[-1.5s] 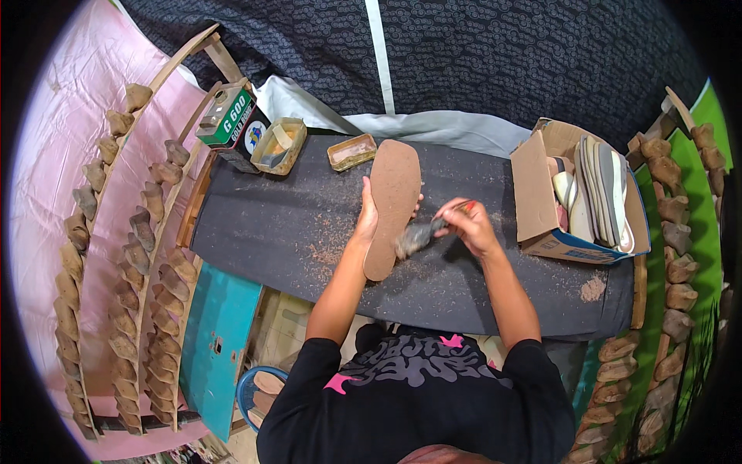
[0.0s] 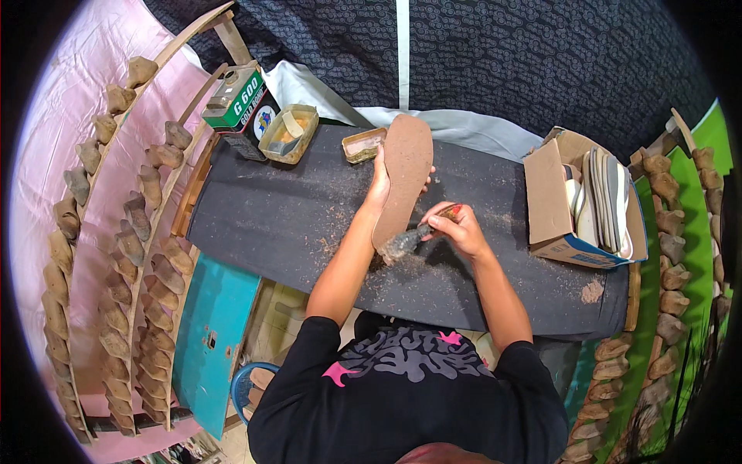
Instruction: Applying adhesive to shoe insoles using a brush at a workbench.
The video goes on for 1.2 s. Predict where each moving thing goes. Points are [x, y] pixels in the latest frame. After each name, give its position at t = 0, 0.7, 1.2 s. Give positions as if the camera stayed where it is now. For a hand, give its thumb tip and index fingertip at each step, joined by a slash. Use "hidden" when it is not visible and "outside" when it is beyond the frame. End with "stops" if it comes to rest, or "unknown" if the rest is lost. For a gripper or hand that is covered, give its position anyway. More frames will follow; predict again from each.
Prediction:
brown shoe insole: [403, 182] [377, 163] [364, 163]
red-handled brush: [420, 233] [393, 214] [400, 176]
left hand: [376, 144]/[423, 151] [351, 129]/[399, 140] [338, 128]/[385, 135]
right hand: [439, 210]/[434, 211] [414, 189]/[409, 190] [414, 172]/[408, 172]

